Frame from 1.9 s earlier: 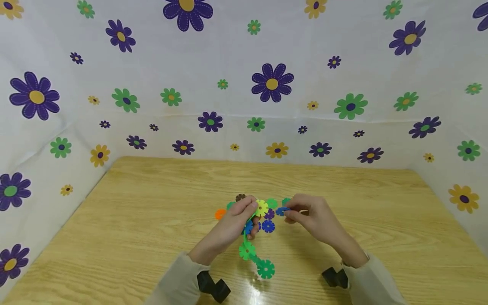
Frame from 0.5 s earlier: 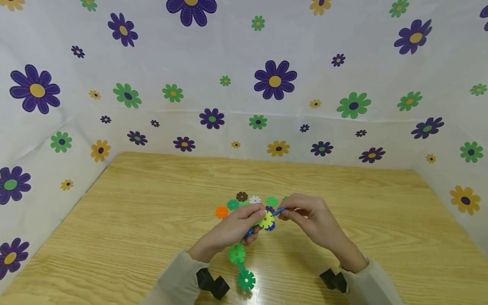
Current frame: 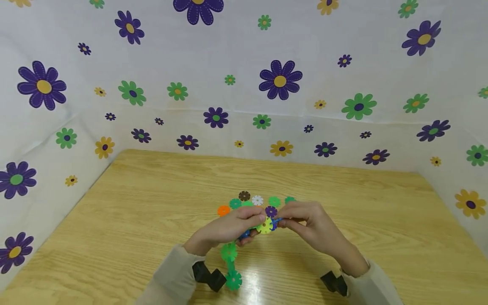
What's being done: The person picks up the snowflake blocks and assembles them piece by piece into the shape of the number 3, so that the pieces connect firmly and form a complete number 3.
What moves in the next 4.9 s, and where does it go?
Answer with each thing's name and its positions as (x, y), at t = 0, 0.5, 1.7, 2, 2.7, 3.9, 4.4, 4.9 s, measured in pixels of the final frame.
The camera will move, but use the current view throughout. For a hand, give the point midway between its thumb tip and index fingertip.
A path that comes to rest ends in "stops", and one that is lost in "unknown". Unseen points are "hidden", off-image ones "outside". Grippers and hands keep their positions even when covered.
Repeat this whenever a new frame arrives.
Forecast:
snowflake block chain: (239, 241) (242, 234) (247, 228) (247, 228) (245, 232) (246, 241) (241, 229) (241, 236)
light blue snowflake block: (277, 221) (276, 215) (265, 199) (265, 201) (262, 202) hidden (255, 202) hidden
teal green snowflake block: (291, 200) (291, 200) (291, 200) (296, 206) (293, 206) (277, 208) (262, 193) (255, 196)
dark blue snowflake block: (273, 225) (273, 225) (273, 225) (273, 225) (273, 225) (273, 225) (271, 224) (290, 230)
left hand: (263, 220) (258, 210) (259, 195) (261, 198) (265, 199) (270, 207) (259, 198) (255, 196)
right hand: (277, 219) (275, 214) (287, 206) (298, 213) (292, 203) (281, 204) (275, 227) (287, 231)

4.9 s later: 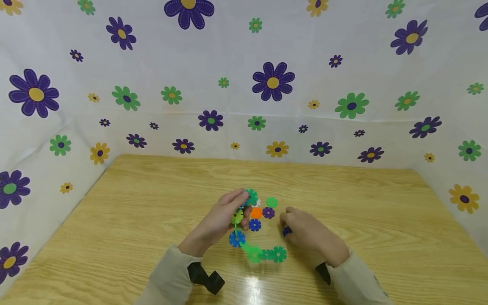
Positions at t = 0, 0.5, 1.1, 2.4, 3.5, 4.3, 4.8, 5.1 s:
snowflake block chain: (238, 238) (236, 243) (239, 247) (237, 247) (235, 250) (238, 254) stops
teal green snowflake block: (251, 197) (255, 203) (260, 206) (257, 205) (250, 210) (253, 214) stops
dark blue snowflake block: (287, 230) (279, 206) (275, 205) (268, 206) (259, 206) (260, 209) hidden hidden
light green snowflake block: (271, 202) (271, 202) (271, 202) (271, 202) (285, 204) (281, 210) (276, 212) (276, 214)
left hand: (251, 198) (254, 204) (257, 207) (257, 204) (256, 201) (260, 205) stops
right hand: (285, 232) (283, 207) (280, 207) (283, 199) (285, 202) (283, 205) (279, 208) (279, 209)

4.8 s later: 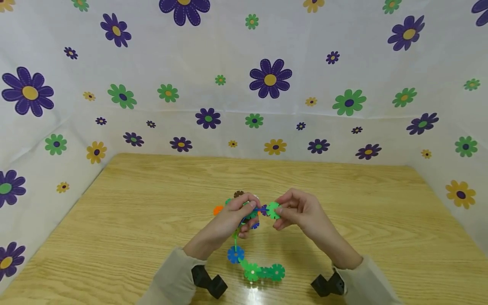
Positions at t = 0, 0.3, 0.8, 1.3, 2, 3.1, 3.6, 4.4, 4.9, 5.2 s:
snowflake block chain: (236, 254) (236, 254) (237, 256) (242, 263) (242, 259) (243, 261) (237, 238) (243, 200) (244, 199) (246, 195)
teal green snowflake block: (252, 212) (252, 213) (254, 214) hidden hidden hidden (256, 202) (270, 206) (273, 213) (276, 211)
dark blue snowflake block: hidden hidden hidden (266, 218) (263, 212) (264, 215) (267, 203) (274, 218) (273, 227) (275, 224)
light green snowflake block: (274, 210) (273, 211) (273, 212) (275, 219) (273, 213) (274, 218) (277, 207) (276, 231) (270, 238) (271, 235)
left hand: (259, 204) (259, 204) (260, 207) (263, 210) (260, 207) (260, 209) (255, 198) (243, 195) (244, 192) (239, 184)

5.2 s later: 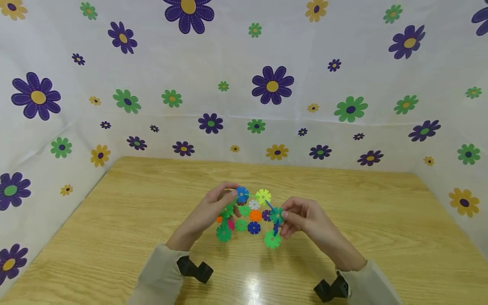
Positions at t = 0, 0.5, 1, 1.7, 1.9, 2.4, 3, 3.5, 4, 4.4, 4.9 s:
snowflake block chain: (248, 200) (254, 184) (256, 181) (241, 195) (239, 194) (233, 191) (232, 192) stops
light blue snowflake block: (270, 206) (278, 197) (276, 200) (262, 210) (260, 209) (253, 206) stops
teal green snowflake block: (278, 216) (281, 209) (277, 211) (266, 224) (263, 222) (257, 218) (259, 219) (259, 217) stops
dark blue snowflake block: (276, 229) (275, 220) (269, 221) (258, 235) (256, 233) (249, 228) hidden hidden hidden hidden hidden
light green snowflake block: (272, 240) (268, 227) (260, 227) (250, 243) (246, 242) (240, 238) (243, 239) (246, 239) (251, 238) stops
left hand: (240, 188) (221, 193) (250, 210) (266, 214) (264, 212) (257, 204) (258, 211) (259, 208) (260, 208) (257, 213) (260, 207)
right hand: (281, 213) (285, 208) (281, 209) (268, 221) (270, 218) (271, 213) (277, 215) (279, 214) (277, 219) (273, 221) (272, 221)

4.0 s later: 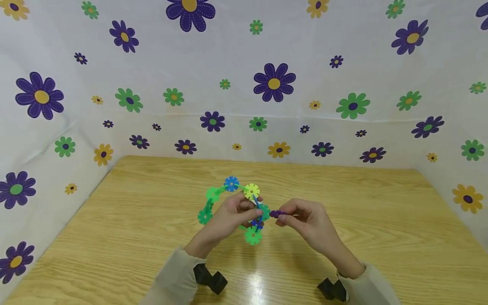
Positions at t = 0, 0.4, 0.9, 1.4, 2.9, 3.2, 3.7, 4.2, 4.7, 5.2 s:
snowflake block chain: (234, 191) (233, 191) (232, 192) (232, 193) (227, 253) (225, 239) (226, 232) (225, 236) (228, 237) (227, 239)
teal green snowflake block: (263, 213) (263, 213) (262, 212) (264, 212) (264, 237) (252, 219) (244, 219) (246, 226) hidden hidden
dark blue snowflake block: hidden hidden hidden hidden (271, 249) (259, 232) (246, 231) (250, 239) stops
light green snowflake block: (253, 236) (251, 234) (252, 234) (254, 235) (278, 261) (264, 241) (249, 242) (253, 249) (252, 252) (251, 255)
purple snowflake block: (277, 214) (275, 216) (275, 215) (277, 216) (273, 227) (260, 211) (254, 214) (257, 221) (258, 221) (259, 226)
white snowflake block: (257, 202) (257, 202) (257, 202) (257, 202) (257, 202) (257, 202) (257, 201) (268, 205) (273, 218) (270, 221)
left hand: (262, 206) (260, 211) (262, 204) (264, 206) (266, 231) (255, 216) (248, 215) (253, 221) (256, 223) (258, 227)
right hand: (280, 216) (276, 218) (274, 218) (275, 217) (273, 227) (273, 201) (256, 201) (268, 201) (274, 213) (272, 217)

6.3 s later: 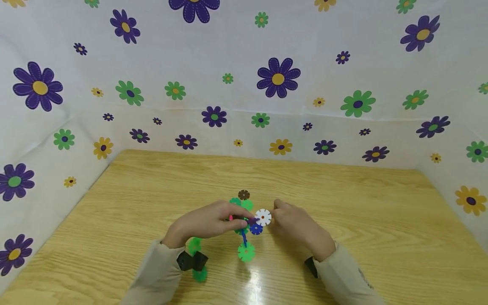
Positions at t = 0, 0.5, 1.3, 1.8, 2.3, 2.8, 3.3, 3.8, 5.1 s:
snowflake block chain: (223, 238) (221, 238) (221, 238) (215, 239) (217, 243) (225, 248) (226, 253) (222, 253) (228, 258)
dark blue snowflake block: (245, 240) (244, 239) (243, 238) (249, 231) (257, 235) (265, 233) (255, 236) (250, 231) (258, 244)
light green snowflake block: (246, 252) (245, 251) (245, 250) (254, 242) (262, 243) (272, 241) (267, 242) (261, 233) (268, 250)
purple snowflake block: (253, 221) (252, 221) (253, 221) (252, 210) (256, 212) (260, 212) (246, 217) (240, 215) (249, 227)
white snowflake block: (263, 218) (261, 218) (261, 215) (258, 205) (262, 206) (265, 204) (249, 207) (242, 205) (254, 216)
orange snowflake block: (270, 222) (274, 227) (277, 213) (276, 207) (275, 204) (277, 202) (260, 203) (251, 200) (266, 211)
dark blue snowflake block: (256, 228) (256, 228) (256, 228) (256, 228) (256, 228) (256, 228) (256, 228) hidden (277, 207)
left hand: (252, 220) (251, 221) (256, 218) (255, 211) (260, 209) (263, 207) (251, 206) (248, 198) (263, 213)
right hand: (273, 221) (277, 224) (279, 214) (278, 209) (276, 210) (278, 206) (268, 204) (263, 224) (279, 205)

